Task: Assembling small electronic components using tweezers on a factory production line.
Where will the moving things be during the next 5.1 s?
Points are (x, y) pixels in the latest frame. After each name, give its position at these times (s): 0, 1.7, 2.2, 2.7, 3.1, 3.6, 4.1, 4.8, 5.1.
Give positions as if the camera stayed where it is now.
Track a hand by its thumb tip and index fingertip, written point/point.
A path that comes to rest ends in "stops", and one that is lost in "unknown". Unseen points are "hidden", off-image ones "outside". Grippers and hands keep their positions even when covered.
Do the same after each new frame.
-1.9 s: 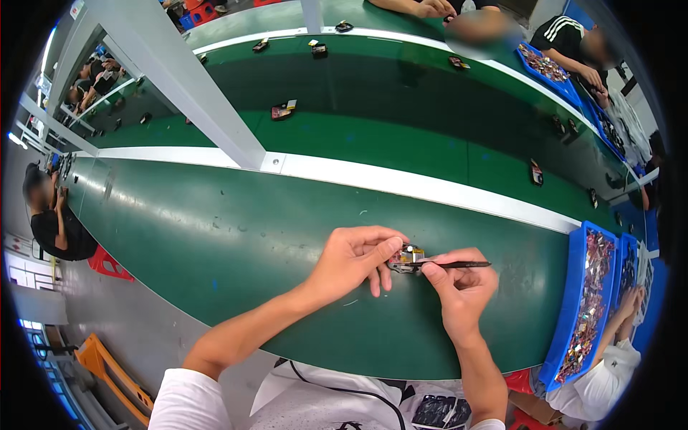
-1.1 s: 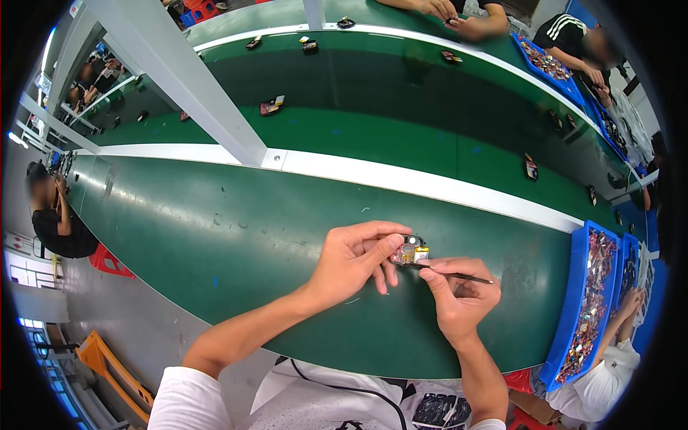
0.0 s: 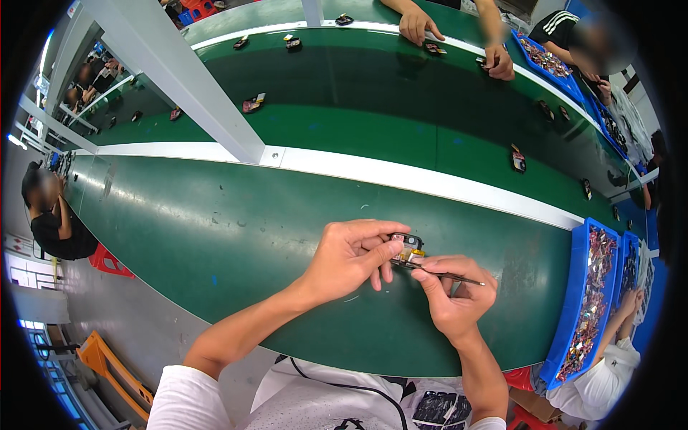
black tweezers: (447, 275) (437, 262) (427, 266) (429, 266) (428, 268) (429, 268) (449, 257) (447, 258) (451, 254)
small black electronic module with battery: (518, 159) (518, 159) (518, 159) (517, 155) (502, 154) (498, 159) (467, 227) (411, 253) (421, 255)
right hand: (418, 269)/(429, 266) (422, 255)/(433, 254) (416, 257)/(426, 256) (416, 259)/(427, 258) (417, 260)/(427, 259) (416, 260)/(428, 259) (427, 258)/(438, 252) (428, 257)/(437, 253) (433, 255)/(440, 251)

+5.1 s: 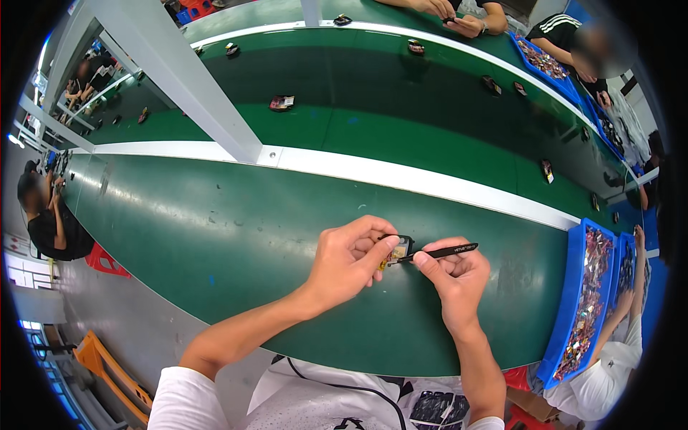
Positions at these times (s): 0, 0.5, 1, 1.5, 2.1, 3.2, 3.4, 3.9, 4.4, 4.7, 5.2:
black tweezers: (439, 253) (440, 256) (445, 265) (446, 266) (447, 270) (445, 273) (444, 279) (437, 296) (432, 296) (429, 295) (421, 279)
left hand: (392, 242)/(393, 237) (393, 241)/(396, 235) (397, 247)/(403, 235) (397, 252)/(404, 237) (399, 252)/(405, 238) (398, 250)/(403, 236) (398, 251)/(404, 238) (401, 254)/(402, 242) (399, 255)/(399, 242) (398, 257)/(398, 247) (392, 247)/(392, 240)
right hand: (420, 254)/(427, 249) (421, 257)/(429, 253) (422, 261)/(431, 260) (421, 263)/(431, 262) (421, 266)/(432, 264) (420, 269)/(433, 264) (416, 273)/(429, 270) (412, 278)/(415, 280) (407, 280)/(410, 282) (405, 280)/(408, 283) (405, 273)/(411, 272)

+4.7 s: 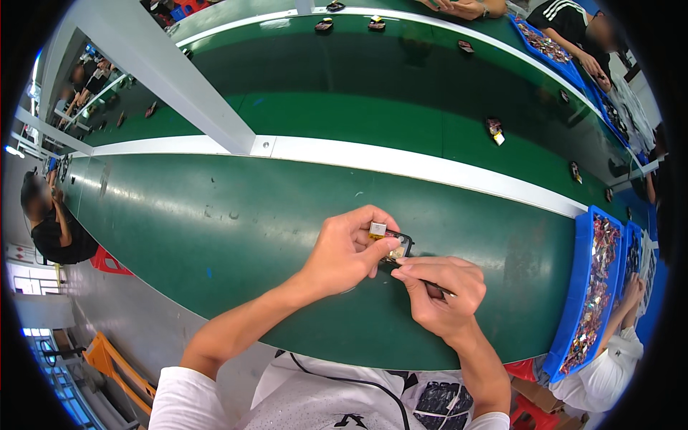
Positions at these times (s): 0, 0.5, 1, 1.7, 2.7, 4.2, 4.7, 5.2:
black tweezers: (428, 283) (419, 266) (438, 248) (420, 259) (447, 246) (461, 255) (459, 263) (458, 265)
small black electronic module with battery: (397, 247) (386, 239) (329, 91) stops
small black electronic module with battery: (495, 130) (495, 130) (495, 130) (484, 132) (399, 237) (413, 250) stops
left hand: (396, 242)/(396, 232) (390, 231)/(390, 224) (348, 74)/(333, 71) (458, 114)/(449, 113) (388, 230)/(392, 220) (401, 236)/(409, 233) stops
right hand: (403, 267)/(406, 270) (403, 259)/(408, 258) (418, 244)/(430, 239) (404, 257)/(415, 255) (430, 245)/(440, 241) (435, 253)/(445, 250) (430, 259)/(441, 259) (428, 259)/(440, 259)

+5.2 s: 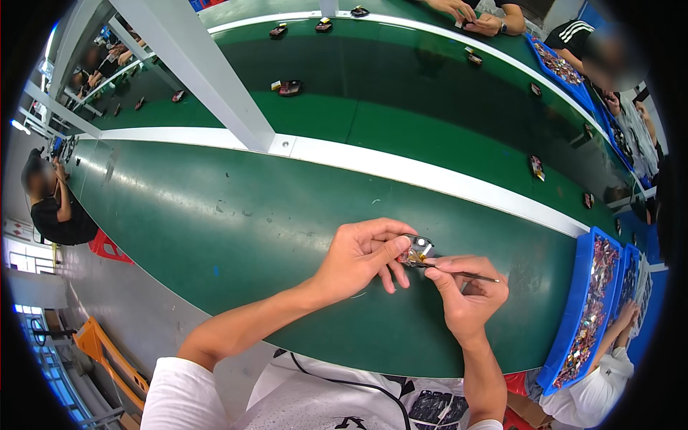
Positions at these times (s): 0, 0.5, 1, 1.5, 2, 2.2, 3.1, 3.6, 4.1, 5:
black tweezers: (459, 273) (459, 273) (454, 270) (453, 267) (446, 277) (451, 274) (437, 289) (425, 297) (437, 282) (435, 269)
small black electronic module with battery: (416, 250) (414, 250) (412, 247) (409, 246) (411, 249) (413, 245) (406, 250) (403, 253) (395, 230) (323, 99)
small black electronic module with battery: (536, 167) (536, 167) (536, 167) (536, 167) (536, 167) (536, 167) (536, 167) (536, 167) (536, 167) (439, 133)
left hand: (405, 238)/(416, 235) (404, 239)/(414, 234) (402, 241)/(412, 231) (399, 235)/(409, 231) (398, 238)/(409, 234) (404, 247)/(414, 229) (403, 246)/(408, 233) (399, 245)/(403, 239) (392, 216)/(393, 213) (450, 124)/(447, 116)
right hand: (430, 266)/(441, 267) (430, 265)/(441, 266) (428, 264)/(438, 263) (429, 262)/(441, 259) (419, 269)/(431, 267) (425, 267)/(436, 264) (416, 272)/(418, 274) (412, 281)/(409, 279) (417, 268)/(424, 267) (421, 259)/(433, 259)

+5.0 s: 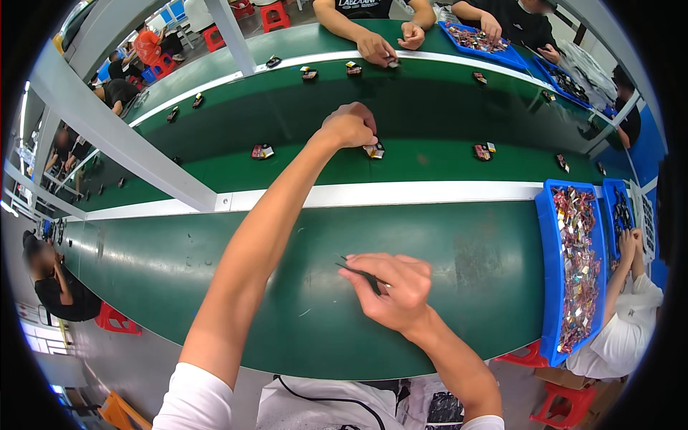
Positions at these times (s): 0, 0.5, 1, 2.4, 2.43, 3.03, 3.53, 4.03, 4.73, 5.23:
black tweezers: (362, 274) (366, 276) (378, 261) (383, 260) (383, 260) (383, 259) (388, 268) (385, 270) (380, 272) (376, 278)
small black electronic module with battery: (373, 148) (357, 172) (310, 258) (326, 262) (326, 262) (330, 262) (334, 263) (332, 261) (337, 264) hidden
left hand: (371, 138)/(367, 131) (353, 159)/(349, 158) (320, 252)/(323, 247) (333, 265)/(338, 253) (333, 264)/(337, 253) (333, 265)/(337, 253) (331, 261)/(340, 253) stops
right hand: (349, 268)/(355, 265) (347, 275)/(355, 272) (362, 265)/(371, 258) (364, 265)/(371, 261) (364, 265)/(371, 261) (364, 264)/(371, 260) (364, 270)/(373, 266) (361, 271)/(370, 267) (357, 273)/(366, 268) (352, 278)/(361, 273)

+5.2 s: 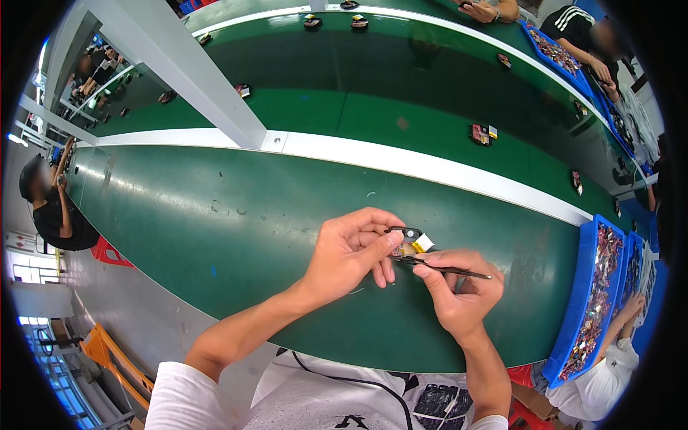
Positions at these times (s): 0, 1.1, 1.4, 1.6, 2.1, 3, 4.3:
black tweezers: (447, 270) (434, 284) (446, 259) (434, 258) (437, 256) (454, 250) (452, 249)
small black electronic module with battery: hidden (397, 249) (389, 148) (345, 85) (328, 83) stops
small black electronic module with battery: (482, 134) (482, 134) (482, 134) (482, 134) (463, 128) (407, 244) (409, 242)
right hand: (420, 264)/(433, 261) (407, 271)/(411, 273) (423, 254)/(436, 251) (419, 251)/(431, 249) (420, 249)/(431, 249) (432, 250)/(444, 246) (430, 252)/(440, 246)

